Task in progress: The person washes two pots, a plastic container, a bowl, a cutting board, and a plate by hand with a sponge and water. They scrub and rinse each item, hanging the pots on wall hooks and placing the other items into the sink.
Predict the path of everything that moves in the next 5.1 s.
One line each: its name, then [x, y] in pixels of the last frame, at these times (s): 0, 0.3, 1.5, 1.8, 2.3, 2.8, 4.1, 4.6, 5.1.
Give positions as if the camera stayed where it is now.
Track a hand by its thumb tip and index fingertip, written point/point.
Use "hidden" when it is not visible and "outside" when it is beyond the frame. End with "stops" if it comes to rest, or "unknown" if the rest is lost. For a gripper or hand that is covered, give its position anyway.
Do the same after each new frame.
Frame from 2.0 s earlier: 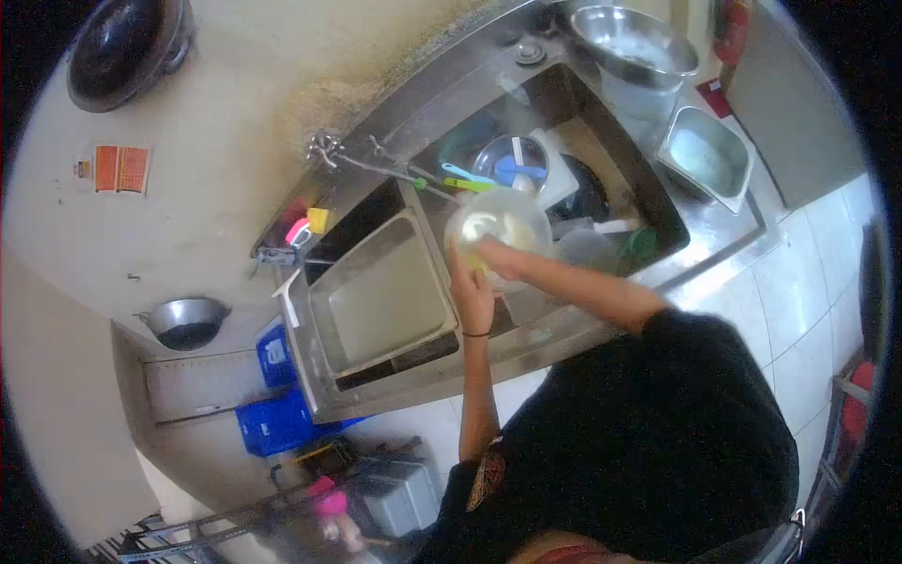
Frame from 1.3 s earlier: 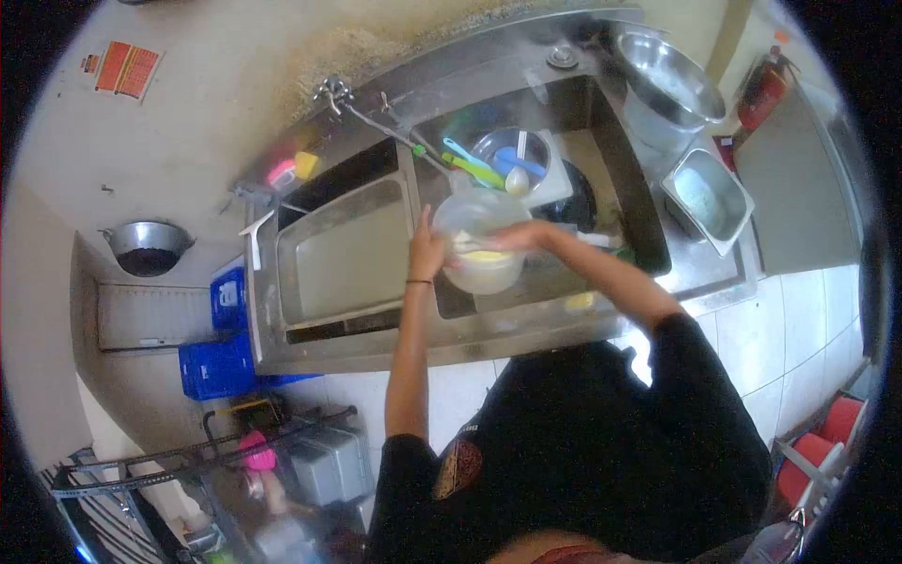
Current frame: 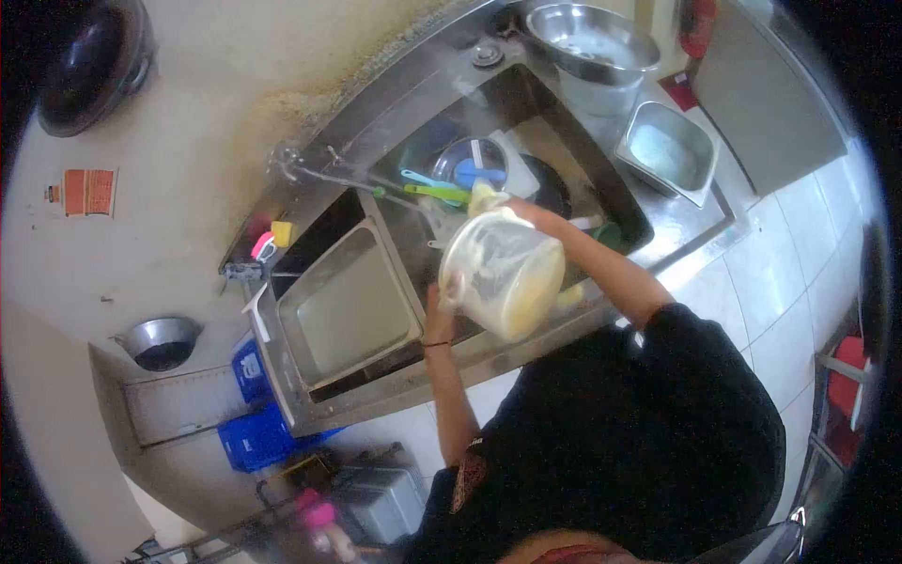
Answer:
translucent round plastic container: [503, 275] [429, 230] [427, 207] [431, 211] [437, 209] [426, 202] [483, 181] [461, 193] [461, 203]
soapy yellow sponge: [485, 197] [484, 187] [666, 161] [649, 153] stops
left hand: [439, 272]/[450, 263] [400, 262]/[409, 241] [444, 217]/[440, 210] [445, 233]/[443, 229] [439, 233]/[439, 233] [422, 241]/[410, 239] [421, 206]/[430, 197] [430, 226]/[436, 219] [436, 234]/[436, 227]
right hand: [486, 207]/[478, 206] [484, 208]/[480, 201] [573, 137]/[572, 117] [435, 218]/[429, 217] [439, 221]/[442, 215] [435, 228]/[437, 222] [427, 177]/[426, 174] [441, 182]/[434, 188] [431, 184]/[431, 190]

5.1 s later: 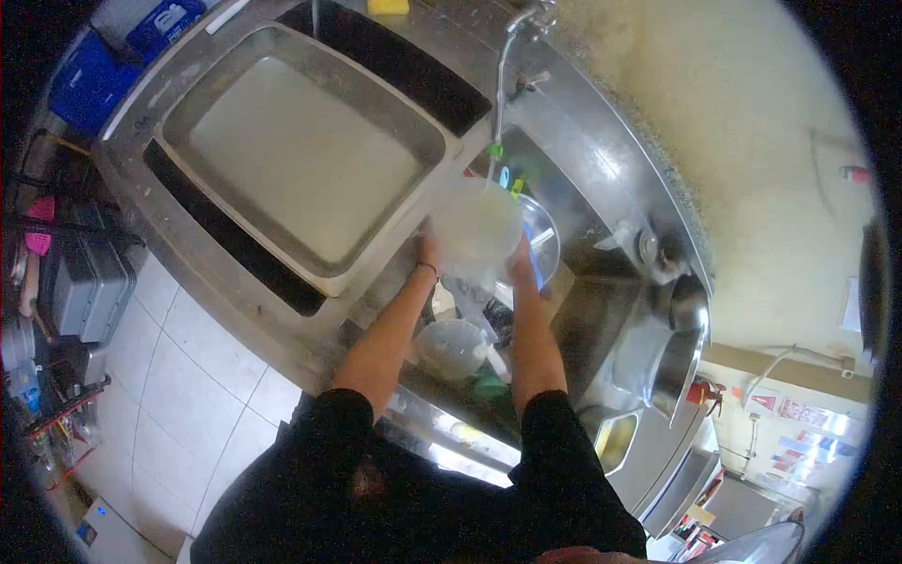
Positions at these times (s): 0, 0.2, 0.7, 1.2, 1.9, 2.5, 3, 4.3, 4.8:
translucent round plastic container: [475, 230] [470, 244] [634, 316] [698, 379] [689, 376] stops
soapy yellow sponge: [606, 440] [606, 440] [606, 440] [606, 440] [606, 440] [606, 440] [606, 440] [599, 419] [576, 330]
small steel mixing bowl: [533, 240] [533, 240] [533, 240] [533, 240] [491, 268] [465, 266] [500, 261] [537, 277] [546, 296]
lime green knife: [516, 186] [516, 186] [516, 186] [516, 186] [510, 240] [486, 235] [530, 275] [512, 305] [525, 326]
white plastic ladle: [540, 259] [540, 259] [540, 259] [540, 259] [492, 296] [464, 267] [482, 292] [454, 317] [454, 317]
light blue plastic spoon: [505, 178] [505, 178] [505, 178] [505, 178] [480, 226] [505, 236] [524, 240] [542, 243] [579, 273]
blue plastic rice paddle: [528, 224] [528, 224] [528, 224] [528, 224] [517, 249] [506, 272] [494, 277] [521, 274] [535, 288]
left hand: [441, 222]/[445, 216] [445, 239]/[447, 229] [467, 240]/[460, 236] [494, 265]/[483, 260] [450, 279]/[439, 257] [427, 268]/[420, 246] [462, 275]/[459, 259] [498, 286]/[508, 251] [597, 336]/[619, 291]
right hand: [516, 219]/[503, 213] [525, 235]/[513, 231] [702, 365]/[700, 355] [715, 404]/[719, 401] [491, 270]/[476, 254] [484, 257]/[484, 227] [505, 294]/[509, 285] [604, 437]/[617, 424] [576, 355]/[611, 333]

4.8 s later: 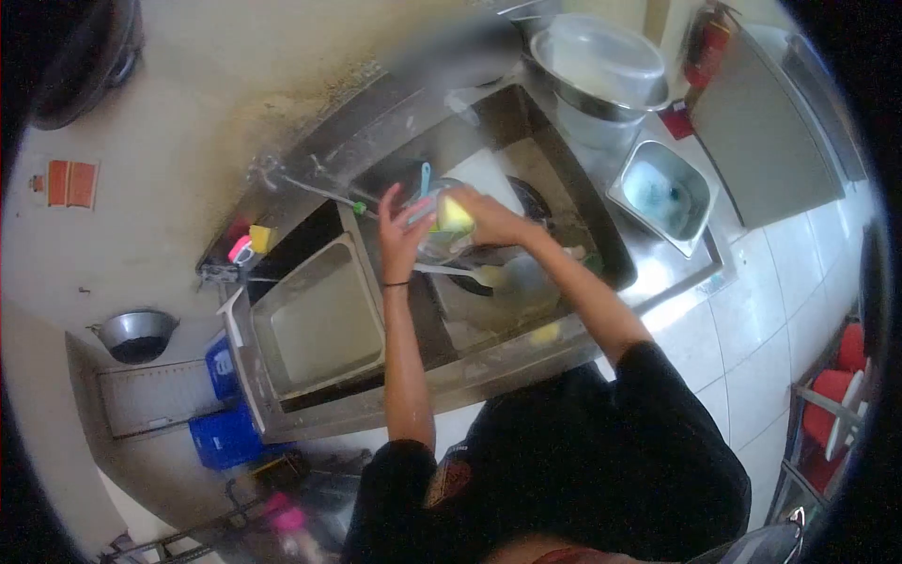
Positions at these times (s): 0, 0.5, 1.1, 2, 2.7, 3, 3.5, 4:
soapy yellow sponge: [452, 214] [468, 208] [468, 203] [499, 204] [471, 208] [447, 232] [476, 222] [456, 223]
lime green knife: [453, 248] [452, 254] [442, 230] [450, 219] [463, 204] [419, 227] [396, 215] [392, 218]
left hand: [431, 213]/[399, 186] [452, 244]/[457, 247] [436, 246]/[430, 241] [447, 233]/[450, 243] [448, 219]/[446, 232] [394, 188]/[408, 199] [356, 199]/[388, 204] [360, 199]/[389, 202]
right hand: [461, 228]/[448, 190] [454, 209]/[451, 203] [472, 201]/[463, 179] [488, 181]/[478, 190] [449, 212]/[454, 213] [446, 232]/[447, 230] [460, 230]/[463, 210] [471, 235]/[468, 200]

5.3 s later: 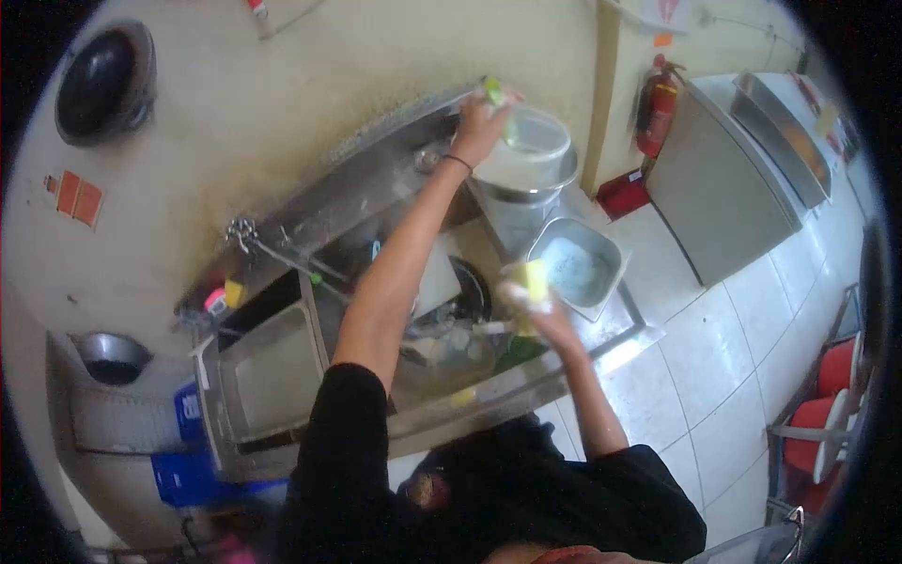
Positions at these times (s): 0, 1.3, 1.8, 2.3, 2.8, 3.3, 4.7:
soapy yellow sponge: [528, 281] [560, 256] [584, 257] [413, 287] [361, 380] [357, 358] [379, 395]
small steel mixing bowl: hidden [372, 296] [360, 319] [347, 362] [354, 372] [374, 366] [350, 360]
lime green knife: [498, 104] [509, 148] stops
light blue plastic spoon: [376, 251] [360, 275] [365, 279] stops
blue plastic rice paddle: hidden [393, 293] [367, 279] [354, 301] stops
left hand: [509, 95]/[512, 92] [390, 331]/[388, 324] [344, 296]/[350, 300] [354, 313]/[344, 326] [350, 356]/[339, 340] [355, 395]/[344, 381] [330, 384]/[314, 363]
right hand: [516, 291]/[518, 272] [560, 266]/[558, 237] [572, 264]/[576, 246] [413, 291]/[416, 271] [364, 393]/[357, 369] [375, 368]/[377, 364] [396, 398]/[378, 382]

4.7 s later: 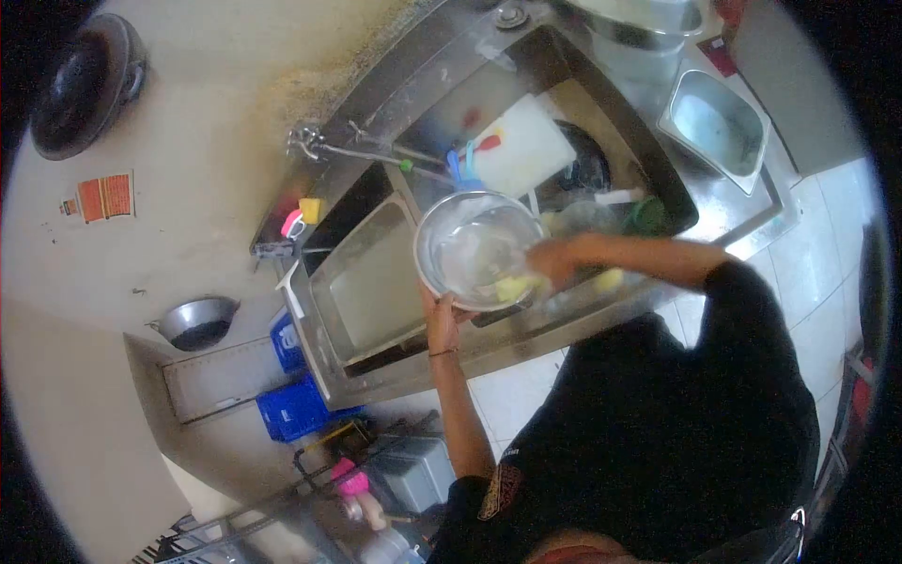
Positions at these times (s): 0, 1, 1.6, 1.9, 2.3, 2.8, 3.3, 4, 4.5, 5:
soapy yellow sponge: [514, 288] [591, 120] [588, 140] [555, 122] [508, 168] [542, 123] [599, 119] [710, 151] [707, 131] [729, 106]
small steel mixing bowl: [481, 250] [506, 164] [486, 181] [505, 205] [496, 172] [502, 184] [524, 163] [484, 57] [434, 74] [432, 79]
left hand: [455, 285]/[430, 262] [453, 197]/[469, 175] [430, 213]/[447, 184] [446, 185]/[464, 172] [449, 202]/[464, 177] [449, 210]/[467, 186] [513, 147]/[502, 144] [521, 89]/[515, 75] [466, 93]/[462, 86] [453, 120]/[427, 115]
right hand: [536, 289]/[511, 272] [589, 131]/[587, 115] [586, 151]/[580, 135] [565, 141]/[553, 132] [521, 186]/[526, 148] [543, 152]/[549, 134] [597, 143]/[598, 112] [721, 170]/[720, 142] [708, 139]/[719, 124] [731, 133]/[740, 113]

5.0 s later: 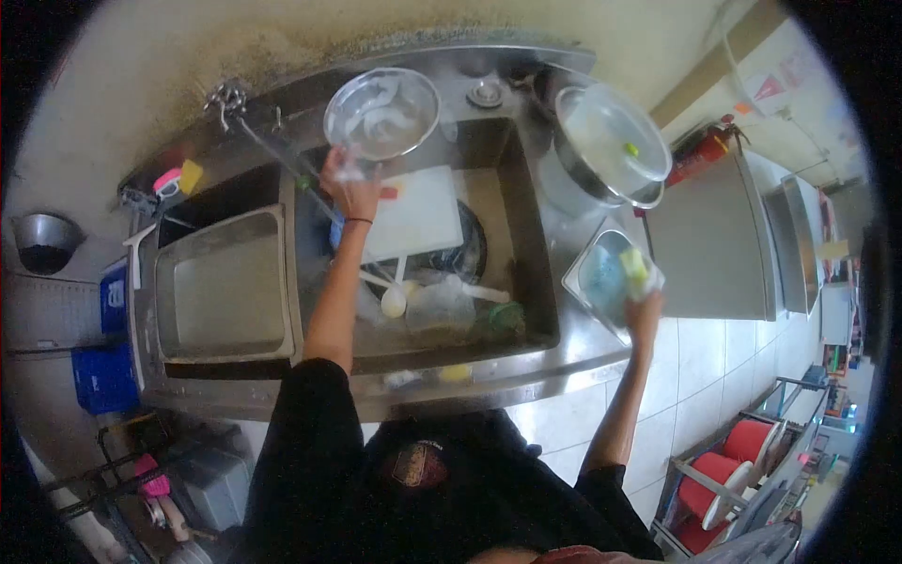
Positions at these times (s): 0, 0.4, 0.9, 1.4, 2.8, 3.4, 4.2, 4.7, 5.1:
soapy yellow sponge: [636, 269] [624, 296] [481, 280] [397, 281] [426, 302] [440, 295] [505, 308] [643, 272] [631, 268]
white plastic ladle: [395, 296] [400, 284] [428, 294] [370, 253] [382, 259] [435, 280] [648, 79] hidden hidden
left hand: [379, 169]/[358, 152] [411, 280]/[396, 289] [421, 271]/[427, 274] [367, 246]/[392, 239] [381, 254]/[385, 251] [436, 284]/[444, 286] [619, 89]/[619, 61] [467, 204]/[456, 195] [427, 312]/[426, 303]
right hand: [626, 290]/[642, 277] [614, 315]/[635, 294] [470, 299]/[480, 280] [393, 297]/[412, 273] [416, 289]/[420, 280] [446, 257]/[442, 252] [538, 276]/[522, 269] [625, 284]/[630, 279] [610, 285]/[617, 273]

